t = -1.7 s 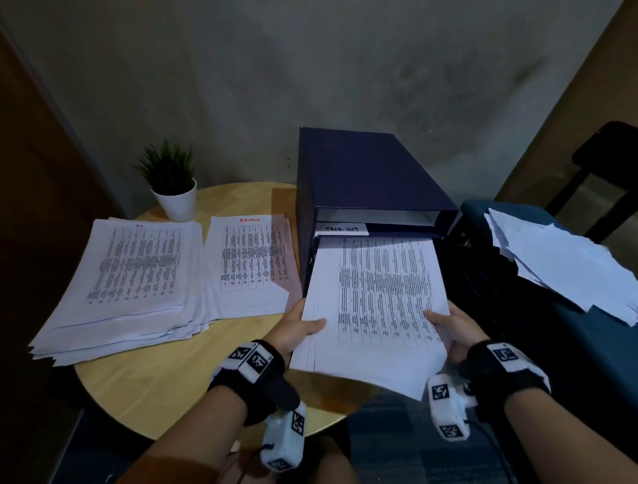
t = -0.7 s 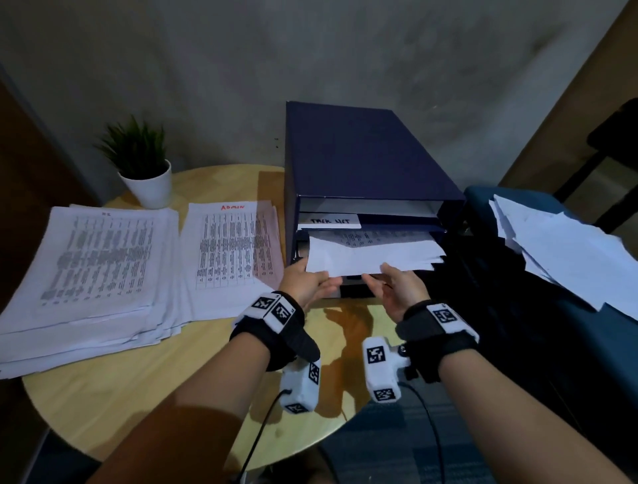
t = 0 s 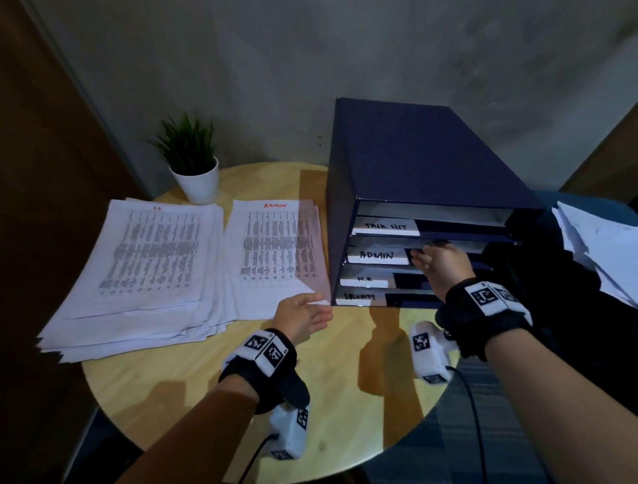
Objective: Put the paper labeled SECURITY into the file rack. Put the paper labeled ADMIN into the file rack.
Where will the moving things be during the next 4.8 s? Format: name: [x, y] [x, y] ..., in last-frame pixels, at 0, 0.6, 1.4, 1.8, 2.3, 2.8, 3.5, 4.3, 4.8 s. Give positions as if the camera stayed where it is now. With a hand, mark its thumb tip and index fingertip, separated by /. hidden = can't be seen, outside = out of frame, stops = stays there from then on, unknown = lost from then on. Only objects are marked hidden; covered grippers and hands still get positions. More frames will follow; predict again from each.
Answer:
papers labeled ADMIN in red: [273, 253] [273, 253] [273, 253] [268, 251] [267, 254] [276, 344] [288, 342] [280, 299] [289, 290]
left hand: [318, 309]/[323, 300] [265, 309]/[280, 305] [278, 306]/[271, 294] [269, 300]/[275, 294] [262, 301]/[269, 303] [294, 426]/[290, 423] [214, 255]/[203, 240] [190, 208]/[209, 199] [197, 179]/[226, 177]
right hand: [421, 248]/[421, 239] [382, 255]/[379, 281] [292, 328]/[293, 308] [294, 333]/[294, 310] [301, 308]/[303, 304] [333, 362]/[330, 361] [354, 391]/[336, 376] [312, 360]/[340, 292] [334, 322]/[330, 318]

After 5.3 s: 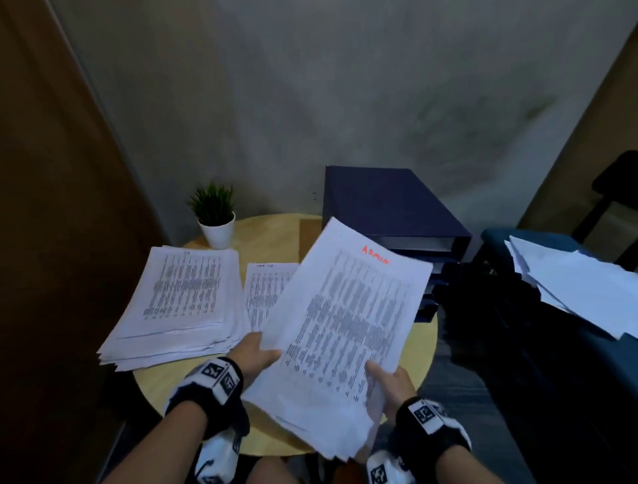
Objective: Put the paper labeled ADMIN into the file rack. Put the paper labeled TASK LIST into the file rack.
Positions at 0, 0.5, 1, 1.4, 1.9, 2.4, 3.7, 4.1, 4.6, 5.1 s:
papers labeled ADMIN in red: [341, 329] [395, 366] [381, 322] [393, 300] [400, 280] [387, 271] hidden hidden hidden hidden
papers labeled TASK LIST: [265, 289] [265, 289] [265, 289] [265, 289] [265, 289] [265, 289] [265, 289] [274, 290] [275, 310] [282, 342]
left hand: [283, 353]/[280, 344] [339, 334]/[326, 321] [319, 321]/[319, 321] [344, 306]/[342, 309] [366, 300]/[365, 294] [355, 282]/[356, 282] [274, 338]/[285, 341] [271, 338]/[281, 325] [293, 360]/[282, 349] [279, 353]/[272, 336]
right hand: [365, 365]/[363, 365] [419, 405]/[415, 407] [427, 325]/[423, 326] [449, 332]/[439, 330] [423, 300]/[424, 299] [413, 274]/[417, 273] [338, 329]/[327, 330] [309, 342]/[311, 351] [326, 339]/[337, 338] [352, 383]/[348, 382]

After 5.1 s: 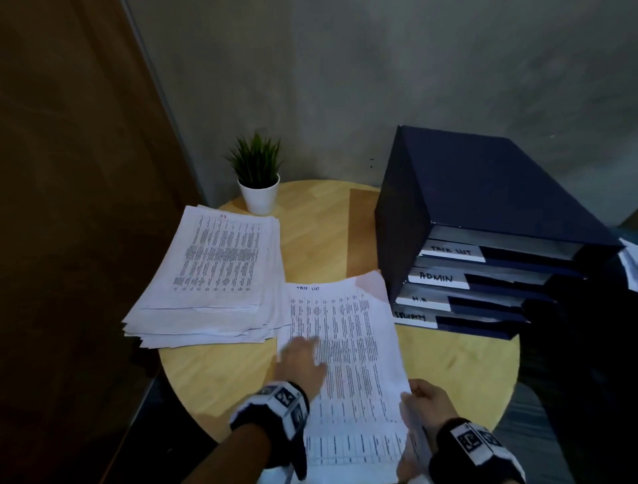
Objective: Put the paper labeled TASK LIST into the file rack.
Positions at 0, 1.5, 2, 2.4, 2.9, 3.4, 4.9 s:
papers labeled TASK LIST: [339, 359] [336, 338] [334, 359] [395, 343] [542, 390] [495, 332] [493, 251]
left hand: [325, 357]/[317, 332] [266, 180]/[280, 210] [243, 165]/[261, 194] [342, 292]/[335, 276] [417, 329]/[417, 327] [400, 330]/[397, 328] [450, 253]/[448, 240]
right hand: [408, 404]/[406, 406] [364, 372]/[428, 302] [359, 393]/[360, 358] [439, 355]/[435, 345] [547, 417]/[543, 425] [544, 326]/[554, 332] [503, 250]/[496, 252]

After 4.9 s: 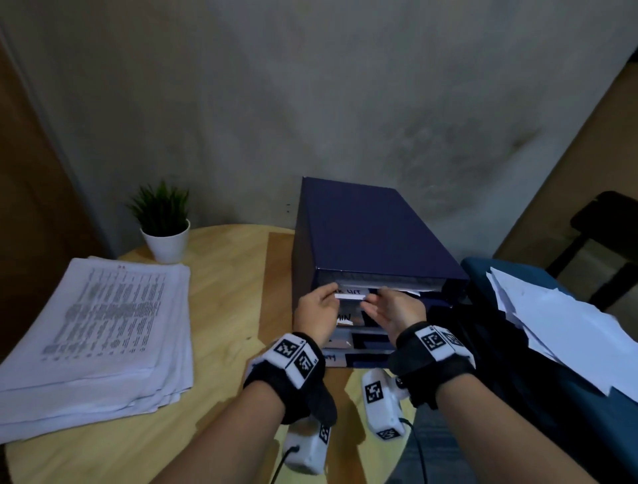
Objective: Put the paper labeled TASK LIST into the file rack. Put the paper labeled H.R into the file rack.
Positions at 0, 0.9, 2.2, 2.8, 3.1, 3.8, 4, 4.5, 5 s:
papers labeled H.R in small red letters: [108, 311] [108, 311] [107, 314] [112, 327] [134, 327] [163, 293] [170, 285] [190, 267] [223, 260]
left hand: [334, 296]/[335, 284] [288, 323]/[302, 315] [110, 370]/[124, 360] [118, 374]/[137, 361] [136, 432]/[169, 420] [98, 325]/[81, 307] [107, 307]/[85, 290] [100, 306]/[108, 278] [130, 244]/[145, 231]
right hand: [378, 290]/[374, 291] [374, 309]/[396, 283] [146, 401]/[144, 399] [167, 337]/[167, 351] [170, 341]/[175, 350] [203, 328]/[198, 323] [207, 325]/[200, 318] [240, 321]/[232, 313] [256, 329]/[239, 325]

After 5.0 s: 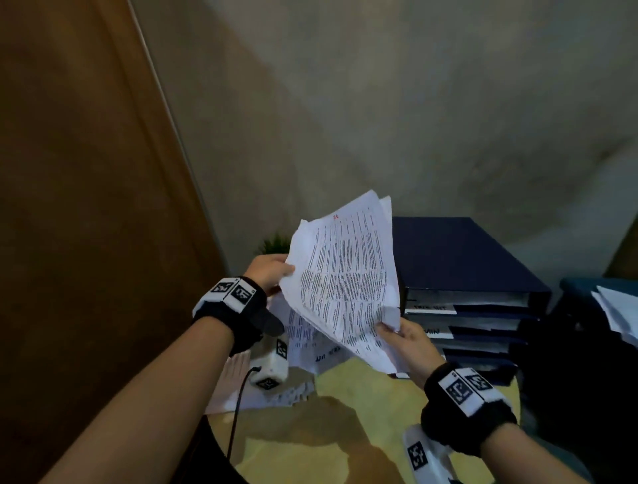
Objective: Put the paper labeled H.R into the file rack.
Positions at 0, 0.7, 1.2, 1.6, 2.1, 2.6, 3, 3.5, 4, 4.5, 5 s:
papers labeled H.R in small red letters: [344, 281] [359, 255] [380, 255] [372, 260] [378, 290] [380, 270] [403, 272] [405, 312] [424, 375] [465, 457] [466, 418]
left hand: [292, 273]/[296, 265] [312, 247]/[314, 238] [326, 219]/[330, 218] [319, 223]/[330, 225] [325, 244]/[339, 242] [321, 216]/[328, 214] [368, 281]/[360, 271] [373, 326]/[364, 319] [385, 386]/[384, 370] [430, 450]/[401, 438] [424, 411]/[403, 402]
right hand: [374, 326]/[364, 322] [393, 293]/[383, 290] [408, 295]/[404, 293] [400, 282]/[408, 290] [411, 303]/[415, 280] [421, 281]/[421, 271] [459, 274]/[449, 269] [454, 340]/[448, 322] [472, 413]/[462, 396] outside [521, 449]/[515, 441]

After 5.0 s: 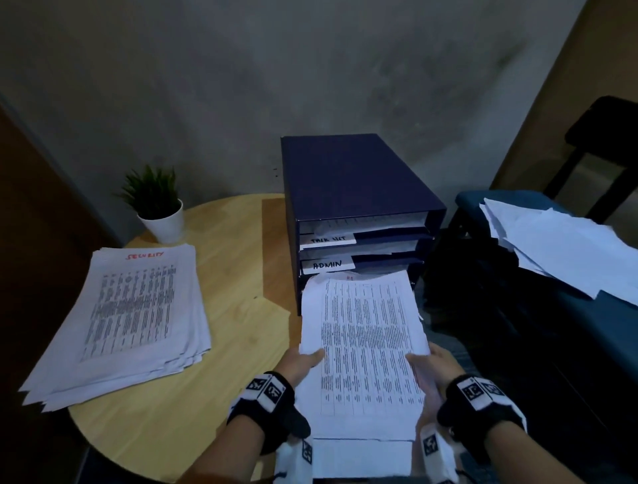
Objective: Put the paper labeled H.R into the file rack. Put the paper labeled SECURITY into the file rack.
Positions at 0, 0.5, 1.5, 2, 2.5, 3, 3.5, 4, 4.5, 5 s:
papers labeled H.R in small red letters: [364, 341] [372, 310] [365, 294] [358, 282] hidden hidden hidden hidden hidden hidden
papers labeled SECURITY in red: [128, 309] [128, 309] [128, 309] [128, 309] [128, 309] [128, 309] [128, 309] [137, 308] [196, 339] [211, 343]
left hand: [324, 345]/[306, 338] [341, 319]/[336, 323] [335, 306]/[333, 306] [331, 284]/[335, 278] [329, 281]/[332, 282] [298, 295]/[304, 301] [197, 334]/[186, 325] [183, 344]/[187, 342] [245, 374]/[249, 376] [158, 351]/[134, 349]
right hand: [409, 359]/[405, 352] [417, 310]/[415, 308] [400, 275]/[418, 276] [393, 278]/[399, 273] [353, 294]/[354, 276] [338, 300]/[351, 279] [243, 358]/[244, 332] [204, 340]/[218, 343] [251, 340]/[256, 341] [245, 345]/[257, 342]

